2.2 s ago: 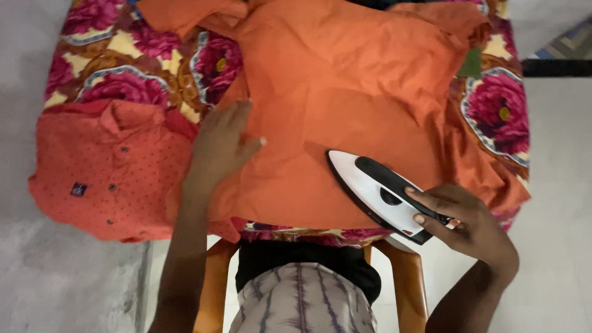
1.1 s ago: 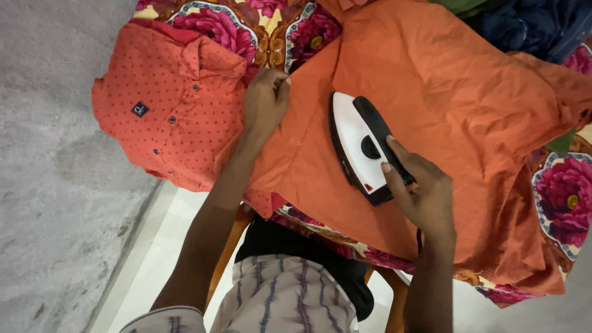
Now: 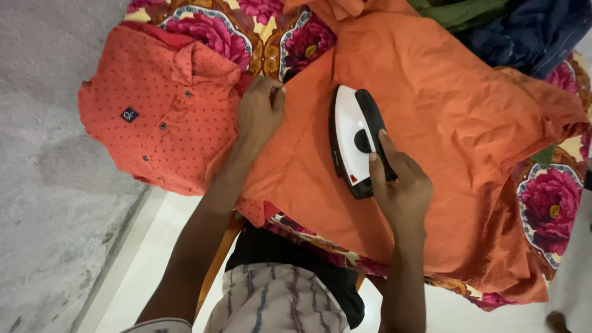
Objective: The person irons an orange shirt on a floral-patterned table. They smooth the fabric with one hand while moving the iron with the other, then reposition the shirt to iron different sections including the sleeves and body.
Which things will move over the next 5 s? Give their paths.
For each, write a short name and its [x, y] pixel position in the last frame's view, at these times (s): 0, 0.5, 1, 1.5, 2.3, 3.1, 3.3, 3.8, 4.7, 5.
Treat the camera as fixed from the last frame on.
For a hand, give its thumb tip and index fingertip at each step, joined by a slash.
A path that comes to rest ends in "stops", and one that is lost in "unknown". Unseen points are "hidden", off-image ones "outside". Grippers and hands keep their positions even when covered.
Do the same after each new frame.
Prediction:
white and black clothes iron: [357, 141] [359, 189] [361, 150] [365, 154] [382, 199] [433, 183] [447, 206] [464, 181] [476, 223] [477, 220]
left hand: [282, 90]/[278, 88] [282, 87]/[278, 84] [282, 88]/[278, 85] [348, 244]/[364, 211] outside/[423, 324] [381, 205]/[377, 166] [380, 206]/[377, 170] [378, 206]/[377, 173] [385, 274]/[400, 252] [381, 273]/[399, 255]
right hand: [374, 153]/[382, 132] [380, 213]/[388, 186] [373, 166]/[386, 147] [375, 169]/[388, 148] [395, 221]/[410, 202] [442, 199]/[460, 182] [455, 227]/[477, 213] [468, 201]/[491, 189] [478, 244]/[506, 233] [477, 241]/[505, 233]

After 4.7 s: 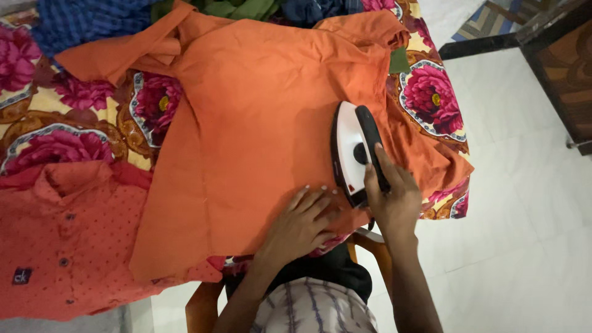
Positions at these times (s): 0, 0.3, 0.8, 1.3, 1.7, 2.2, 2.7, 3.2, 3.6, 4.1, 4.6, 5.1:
white and black clothes iron: [356, 152] [358, 148] [365, 98] [377, 155] [384, 173] [370, 115] [369, 122] [324, 194] [284, 221] [234, 251] [254, 226] [249, 206]
left hand: [334, 238]/[334, 212] [330, 239]/[335, 215] [332, 240]/[339, 213] [344, 245]/[357, 225] [343, 242]/[357, 225] [344, 241]/[357, 224] [347, 240]/[357, 227] [240, 233]/[235, 214] [175, 255]/[159, 246] [165, 254]/[159, 255] [163, 253]/[158, 253] [152, 261]/[150, 252]
right hand: [369, 167]/[378, 144] [370, 163]/[381, 144] [374, 106]/[386, 87] [388, 170]/[399, 148] [396, 189]/[407, 167] [378, 125]/[388, 105] [377, 132]/[388, 107] [364, 207]/[352, 181] [332, 224]/[307, 204] [273, 251]/[253, 235] [286, 220]/[282, 200] [282, 206]/[272, 183]

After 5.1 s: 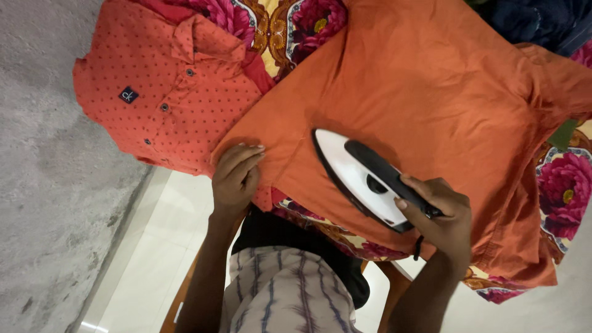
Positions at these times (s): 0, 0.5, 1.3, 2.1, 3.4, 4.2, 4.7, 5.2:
white and black clothes iron: [366, 180] [371, 190] [485, 138] [565, 184] outside outside outside outside
left hand: [255, 163]/[261, 156] [253, 164]/[262, 155] [367, 216]/[372, 180] [400, 259]/[407, 232] [401, 256]/[421, 227] [400, 253]/[419, 225] [481, 292]/[494, 238] [563, 313]/outside
right hand: [399, 202]/[408, 177] [400, 217]/[409, 191] [463, 149]/[486, 139] [492, 195]/[521, 190] [536, 198]/[568, 199] [503, 252]/[533, 250] [475, 285]/[512, 279] [537, 297]/[589, 304]

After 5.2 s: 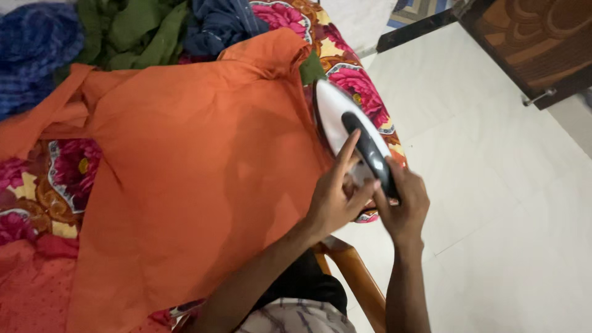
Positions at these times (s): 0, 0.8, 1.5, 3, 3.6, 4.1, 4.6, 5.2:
white and black clothes iron: [353, 137] [367, 78] [396, 88] [385, 85] stops
plain orange shirt: [192, 178] [192, 178] [192, 178] [204, 174] [203, 180] [195, 168] [185, 180] [170, 204]
left hand: [375, 185]/[351, 132] [374, 118]/[401, 92] [373, 177]/[393, 145] [367, 172]/[366, 165] [330, 161]/[332, 159] [273, 187]/[271, 189] [197, 276]/[200, 269] [152, 304]/[104, 308]
right hand: [375, 183]/[390, 159] [376, 121]/[394, 104] [387, 118]/[405, 106] [395, 140]/[412, 127] [347, 150]/[342, 142] [294, 85]/[298, 78] [280, 66]/[282, 61] [200, 119]/[220, 126]

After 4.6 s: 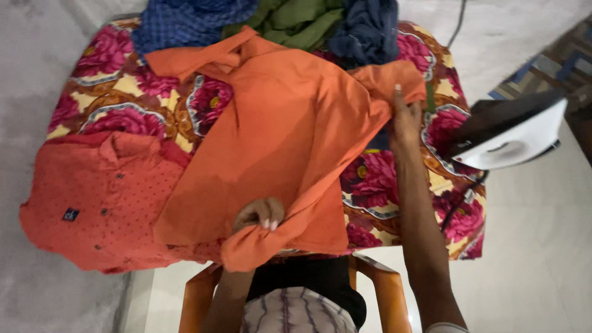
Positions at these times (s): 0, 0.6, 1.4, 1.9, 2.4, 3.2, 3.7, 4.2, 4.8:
plain orange shirt: [282, 150] [246, 167] [248, 168] [261, 176] [265, 187] [254, 203] [279, 131] [265, 22] [234, 67]
left hand: [267, 230]/[271, 226] [220, 238]/[183, 223] [217, 228]/[211, 226] [199, 225]/[192, 221] [215, 218]/[199, 214] [178, 250]/[175, 249] [156, 85]/[156, 81] outside [167, 122]/[147, 99]
right hand: [397, 90]/[398, 87] [310, 107]/[320, 120] [303, 125]/[312, 140] [357, 139]/[364, 131] [363, 169]/[373, 157] [401, 185]/[413, 172] [417, 67]/[429, 56] outside [319, 87]/[322, 67]

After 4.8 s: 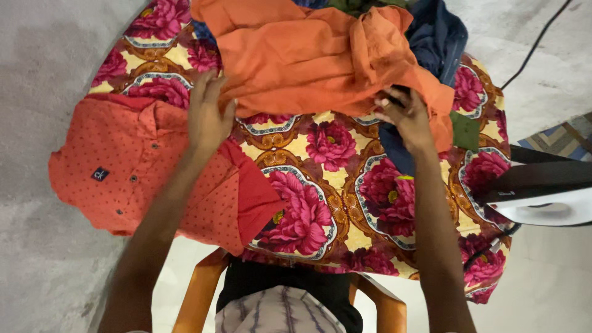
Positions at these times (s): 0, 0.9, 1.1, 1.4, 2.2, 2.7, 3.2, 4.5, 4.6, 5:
plain orange shirt: [314, 65] [302, 70] [299, 73] [302, 88] [286, 94] [283, 93] [280, 105] [363, 23] [371, 41] [340, 116]
left hand: [234, 102]/[223, 76] [191, 110]/[189, 104] [201, 122]/[201, 105] [186, 146]/[176, 138] [126, 178]/[110, 171] [83, 197]/[65, 197] [69, 153]/[60, 155] outside outside [214, 113]/[216, 107]
right hand: [386, 103]/[394, 84] [344, 127]/[346, 119] [324, 137]/[328, 123] [357, 101]/[385, 75] [347, 122]/[345, 117] [333, 111]/[341, 111] [433, 127]/[429, 129] unknown

